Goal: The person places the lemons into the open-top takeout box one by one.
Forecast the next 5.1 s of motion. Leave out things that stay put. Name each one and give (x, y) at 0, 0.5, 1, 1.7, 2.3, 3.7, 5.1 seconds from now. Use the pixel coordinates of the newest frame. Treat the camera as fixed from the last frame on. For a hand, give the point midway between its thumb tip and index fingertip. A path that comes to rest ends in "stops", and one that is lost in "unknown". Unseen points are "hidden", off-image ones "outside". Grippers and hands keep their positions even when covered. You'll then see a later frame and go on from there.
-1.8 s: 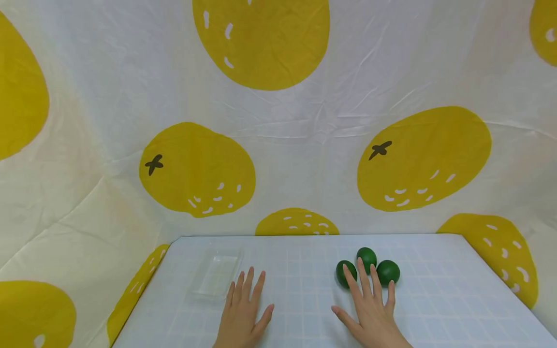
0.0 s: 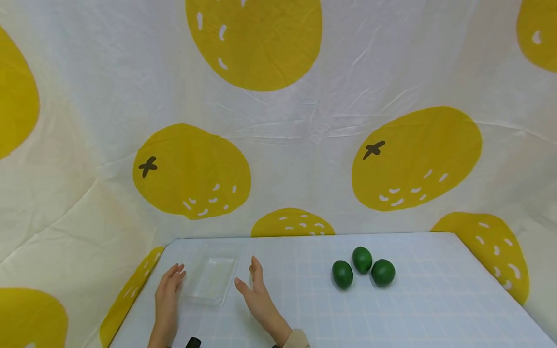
clear plastic takeout box: (211, 276) (211, 276) (215, 275) (223, 274) (241, 276) (297, 276) (297, 276)
left hand: (173, 269) (181, 272) (191, 274) (201, 275) (221, 278) (279, 280) (281, 285)
right hand: (243, 269) (226, 282) (224, 285) (231, 287) (252, 288) (313, 288) (339, 270)

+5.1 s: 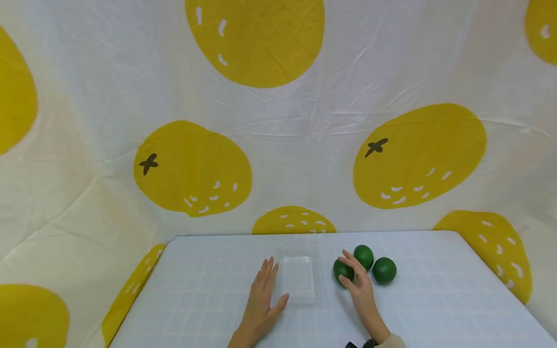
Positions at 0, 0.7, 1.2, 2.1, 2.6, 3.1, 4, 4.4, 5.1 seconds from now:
green lemon: (343, 272) (339, 273) (339, 275) (335, 263) (309, 248) (294, 254) (292, 259) stops
right hand: (340, 268) (334, 273) (333, 276) (329, 261) (303, 246) (288, 251) (288, 255) (289, 255) (321, 236)

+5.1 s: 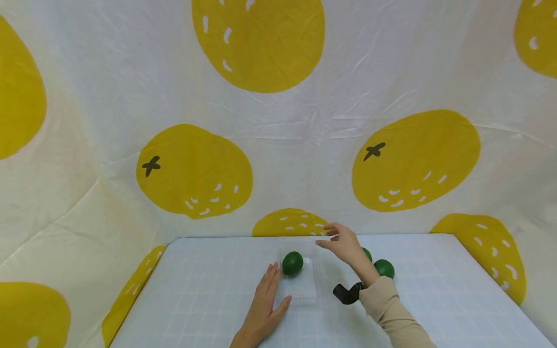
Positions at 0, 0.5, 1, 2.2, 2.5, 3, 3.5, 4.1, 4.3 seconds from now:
green lemon: (385, 270) (385, 270) (383, 272) (383, 272) (388, 270) (380, 258) (351, 246) (318, 252) (311, 261)
right hand: (321, 237) (370, 233) (381, 262) (380, 269) (384, 268) (376, 256) (348, 244) (316, 253) (307, 263)

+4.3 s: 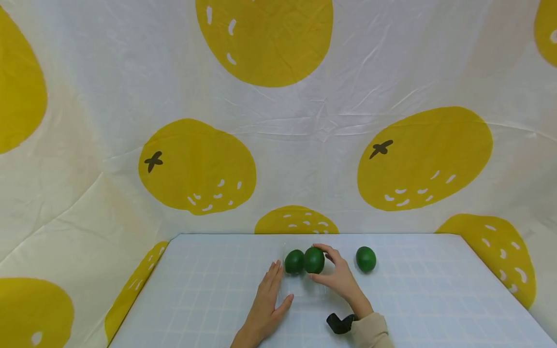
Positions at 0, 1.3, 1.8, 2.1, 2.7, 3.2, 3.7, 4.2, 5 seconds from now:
green lemon: (314, 260) (310, 273) stops
right hand: (311, 262) (307, 276) (306, 267) (309, 263) (340, 246) (365, 247) (366, 260) stops

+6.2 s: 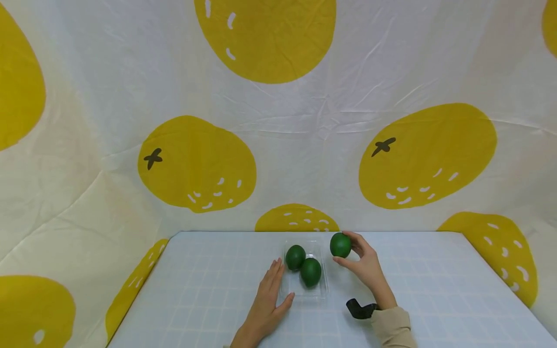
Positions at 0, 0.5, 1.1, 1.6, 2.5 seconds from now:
green lemon: (340, 246) (316, 254) (297, 271) (294, 277) (294, 281)
right hand: (339, 247) (312, 257) (293, 275) stops

